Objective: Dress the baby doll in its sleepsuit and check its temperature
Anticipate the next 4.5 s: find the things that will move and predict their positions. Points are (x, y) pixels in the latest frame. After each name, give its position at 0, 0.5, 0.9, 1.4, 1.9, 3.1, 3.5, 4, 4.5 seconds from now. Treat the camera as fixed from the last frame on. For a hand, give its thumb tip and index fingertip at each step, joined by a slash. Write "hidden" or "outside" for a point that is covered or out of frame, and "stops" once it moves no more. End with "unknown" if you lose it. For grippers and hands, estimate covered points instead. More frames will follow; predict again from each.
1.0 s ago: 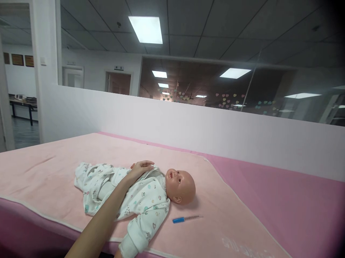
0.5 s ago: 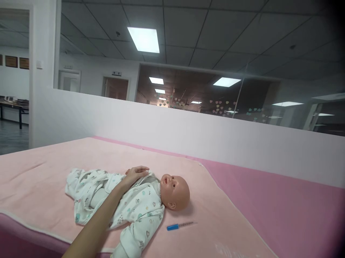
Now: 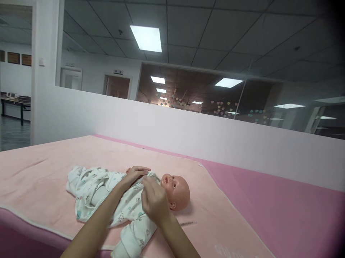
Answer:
left hand: (149, 172)/(151, 170) (150, 174)/(151, 173) (149, 178)/(151, 179) (148, 181)/(150, 181) (147, 182)/(151, 178) (148, 177)/(151, 173) (140, 181)/(142, 180) (139, 183)/(140, 179) (137, 189)/(144, 179)

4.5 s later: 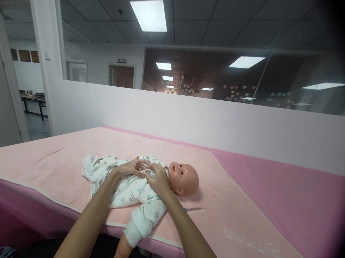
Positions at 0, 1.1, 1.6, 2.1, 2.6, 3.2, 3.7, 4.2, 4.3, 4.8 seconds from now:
right hand: (149, 170)/(147, 170) (149, 170)/(147, 170) (144, 174)/(143, 169) (143, 174)/(143, 169) (142, 174)/(142, 170) (147, 170)/(144, 170) (146, 176)/(143, 170) (146, 171)/(143, 169) (146, 171)/(143, 168) (139, 170)/(136, 169)

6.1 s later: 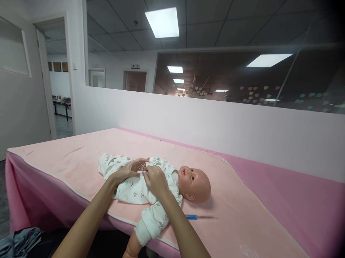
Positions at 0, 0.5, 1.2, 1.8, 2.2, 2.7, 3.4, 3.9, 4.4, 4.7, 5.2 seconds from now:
thermometer with blue cap: (201, 217) (201, 217) (201, 217) (201, 217) (201, 217) (201, 217) (201, 217) (210, 181) (198, 147) (213, 132) (196, 151)
left hand: (141, 176)/(150, 161) (139, 175)/(149, 162) (139, 176)/(149, 165) (141, 173)/(148, 163) (143, 171)/(148, 162) (143, 172)/(147, 161) (147, 174)/(157, 165) (168, 167)/(170, 164) (166, 165)/(168, 161) stops
right hand: (144, 171)/(144, 172) (144, 172)/(144, 173) (144, 171)/(144, 171) (143, 177)/(143, 172) (143, 176)/(142, 172) (145, 175)/(143, 171) (214, 220)/(208, 212) (234, 173)/(228, 174) (219, 137)/(216, 132) (209, 143)/(208, 139) (212, 143)/(209, 140)

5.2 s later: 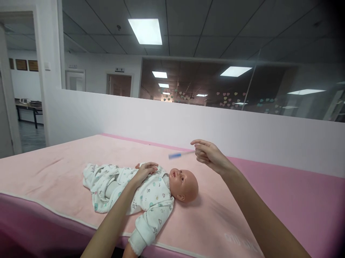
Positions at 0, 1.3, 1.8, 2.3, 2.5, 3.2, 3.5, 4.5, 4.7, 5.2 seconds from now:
thermometer with blue cap: (184, 154) (195, 216) stops
left hand: (156, 169)/(158, 165) (159, 179)/(159, 179) (158, 178)/(159, 178) (158, 177)/(161, 177) (159, 176)/(161, 176) (160, 174)/(160, 176) (152, 172)/(152, 171) (145, 181)/(149, 171) (144, 179)/(149, 169) (144, 177)/(149, 169)
right hand: (196, 146)/(194, 143) (207, 203)/(202, 201) (204, 186)/(204, 181) (156, 181)/(151, 170) (159, 180)/(154, 170) (161, 178)/(159, 166) (162, 177)/(158, 170) (146, 182)/(145, 179) stops

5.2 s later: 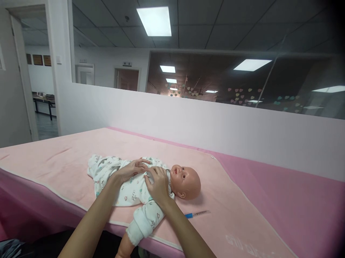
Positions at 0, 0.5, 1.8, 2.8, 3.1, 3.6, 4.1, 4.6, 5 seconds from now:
thermometer with blue cap: (195, 214) (195, 214) (195, 214) (195, 214) (195, 214) (195, 214) (198, 213) (159, 164) (161, 165)
left hand: (146, 171)/(150, 163) (147, 172)/(150, 162) (142, 165)/(141, 168) (141, 160)/(140, 167) unknown
right hand: (147, 175)/(145, 171) (148, 173)/(146, 173) (148, 175)/(146, 176) (131, 176)/(131, 176) (133, 174)/(134, 172) (170, 188)/(161, 183) (211, 211)/(207, 217) (169, 163)/(165, 163) (169, 164)/(166, 164)

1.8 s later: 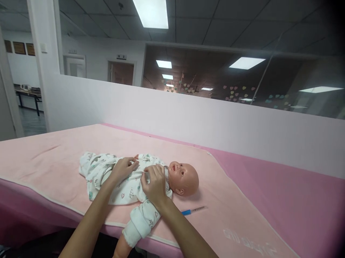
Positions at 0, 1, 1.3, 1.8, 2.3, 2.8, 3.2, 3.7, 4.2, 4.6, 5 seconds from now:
thermometer with blue cap: (193, 211) (193, 211) (193, 211) (193, 211) (197, 210) (157, 161) (159, 162) hidden hidden hidden hidden
right hand: (146, 172)/(144, 173) (128, 173)/(128, 174) (130, 171)/(130, 170) (169, 185)/(160, 181) (210, 207)/(206, 213) (168, 159)/(163, 160) (168, 161)/(164, 161) (152, 163)/(154, 157) (160, 165)/(158, 168) (169, 174)/(166, 177) (187, 162)/(183, 163)

